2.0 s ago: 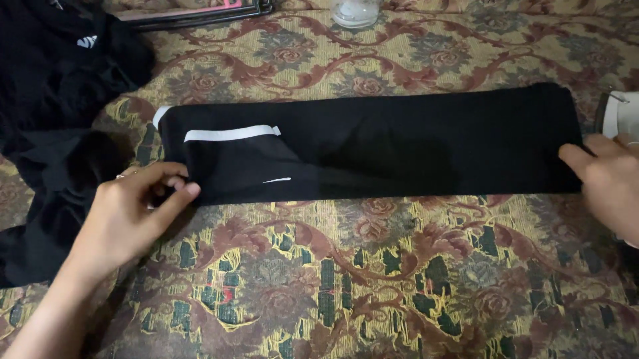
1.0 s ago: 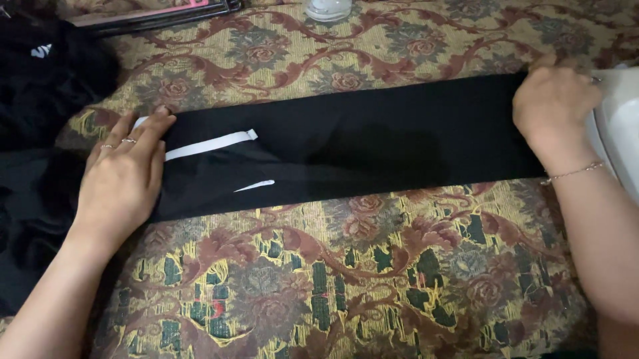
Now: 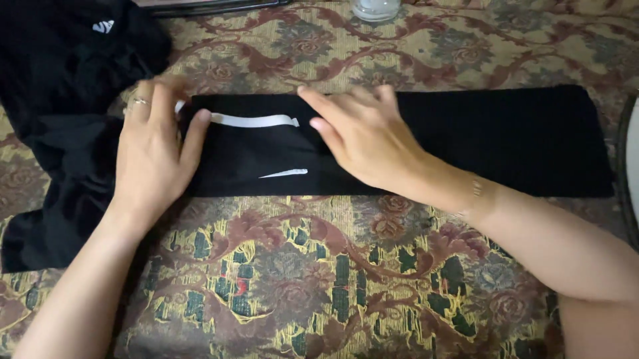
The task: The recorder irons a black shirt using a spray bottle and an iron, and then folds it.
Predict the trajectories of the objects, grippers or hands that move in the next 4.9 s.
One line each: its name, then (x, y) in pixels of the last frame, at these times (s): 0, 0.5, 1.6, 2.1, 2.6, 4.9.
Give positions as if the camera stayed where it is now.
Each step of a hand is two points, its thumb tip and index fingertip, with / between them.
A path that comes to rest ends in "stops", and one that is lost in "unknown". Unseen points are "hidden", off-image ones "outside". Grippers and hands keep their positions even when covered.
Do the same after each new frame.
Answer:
black shirt with white trim: (399, 143) (396, 143) (385, 145) (385, 145) (380, 142) (342, 126)
left hand: (204, 117)/(186, 83) (211, 139)/(201, 109) (189, 91)/(191, 82) (207, 101)/(205, 91) (206, 89)/(198, 80) (556, 71)/(558, 64)
right hand: (316, 125)/(306, 93) (288, 125)/(287, 100) (586, 80)/(588, 83) (556, 102)/(597, 115) (582, 84)/(602, 66) unknown

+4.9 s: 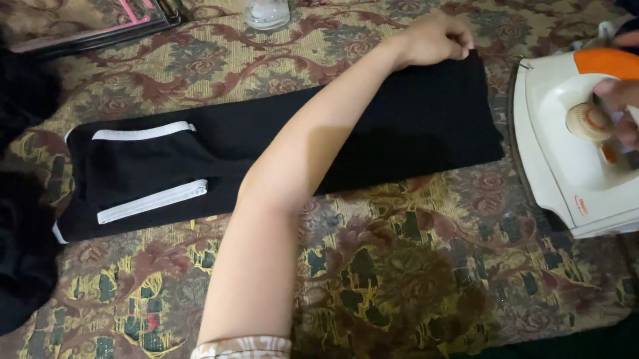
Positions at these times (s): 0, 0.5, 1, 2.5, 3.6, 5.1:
black shirt with white trim: (280, 135) (267, 144) (300, 166) (291, 156) (235, 139) (235, 139)
white and orange iron: hidden hidden (550, 164) (515, 142) (513, 141) (184, 194)
left hand: (464, 54)/(465, 47) (471, 85)/(482, 76) (370, 78)/(386, 56) (203, 153)/(208, 142) (95, 157)/(108, 132) outside

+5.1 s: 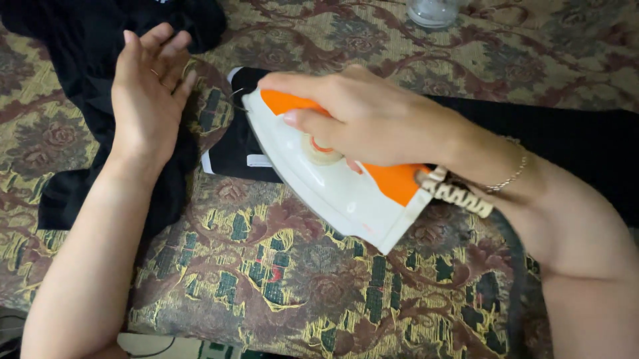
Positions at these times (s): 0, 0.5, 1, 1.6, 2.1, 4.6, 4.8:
black shirt with white trim: (469, 115) (469, 115) (469, 115) (469, 115) (469, 115) (464, 156) (419, 153)
white and orange iron: (334, 160) (262, 157) (350, 164) (338, 122) (516, 162) outside outside
left hand: (125, 41)/(166, 28) (95, 42)/(129, 23) (193, 60)/(202, 40) (253, 118)/(245, 73) (253, 120)/(247, 77) (247, 125)/(210, 85) (248, 130)/(213, 96)
right hand: (292, 118)/(258, 77) (183, 82)/(179, 72) (297, 94)/(278, 63) (276, 41)/(272, 26) (444, 80)/(422, 54) outside (601, 116)/(593, 104)

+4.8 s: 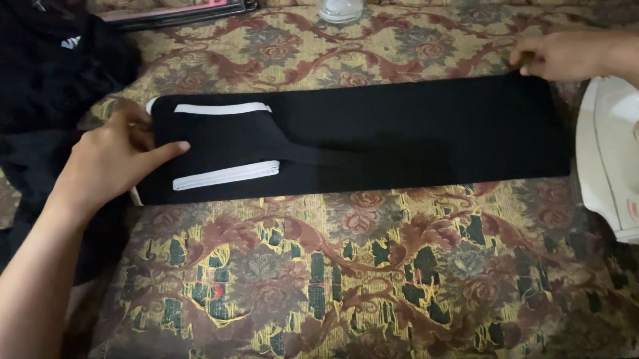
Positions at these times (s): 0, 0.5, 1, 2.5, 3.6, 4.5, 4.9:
black shirt with white trim: (359, 140) (358, 137) (357, 138) (404, 136) (432, 133) (440, 128) (492, 123)
left hand: (181, 151)/(139, 124) (187, 150)/(144, 125) (183, 149)/(140, 118) (356, 159)/(329, 89) (307, 191)/(302, 175) (304, 131)/(298, 83) (531, 23)/(520, 32)
right hand: (524, 72)/(516, 62) (434, 58)/(445, 45) (266, 195)/(281, 129) (409, 129)/(410, 95) (369, 150)/(402, 91) (348, 201)/(380, 116) (408, 160)/(422, 116)

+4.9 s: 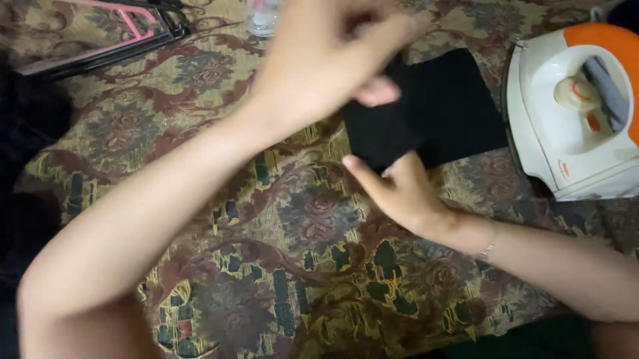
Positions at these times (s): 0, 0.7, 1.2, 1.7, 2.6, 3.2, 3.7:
black shirt with white trim: (419, 115) (436, 118) (429, 111) (350, 169) (341, 166) (345, 177) (342, 160)
left hand: (408, 23)/(409, 30) (476, 44)/(459, 42) (417, 65)/(391, 65) (295, 173)/(276, 184) (277, 133)/(279, 100) (325, 222)/(310, 139) (343, 289)/(374, 262)
right hand: (342, 164)/(348, 119) (432, 141)/(417, 139) (433, 139)/(413, 139) (397, 170)/(399, 137) (390, 102)/(385, 77) (321, 119)/(316, 93) (332, 124)/(323, 111)

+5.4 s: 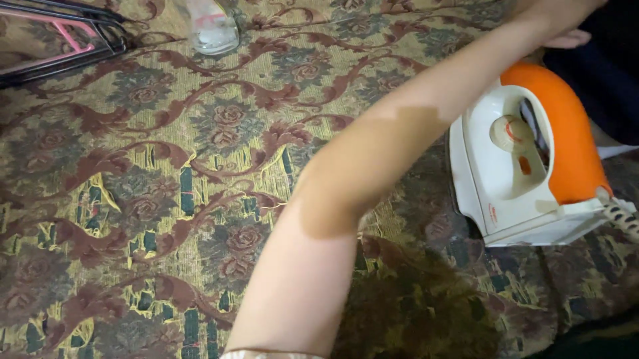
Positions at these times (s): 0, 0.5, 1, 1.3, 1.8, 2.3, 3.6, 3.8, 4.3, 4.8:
black T-shirt with white logo: outside outside outside outside outside (76, 218) (28, 202) (38, 209) outside outside
black plastic hanger: hidden hidden hidden hidden hidden (112, 117) outside outside outside outside
left hand: outside/(590, 2) (297, 74)/(306, 66) outside outside outside (203, 239)/(191, 211) outside outside outside outside

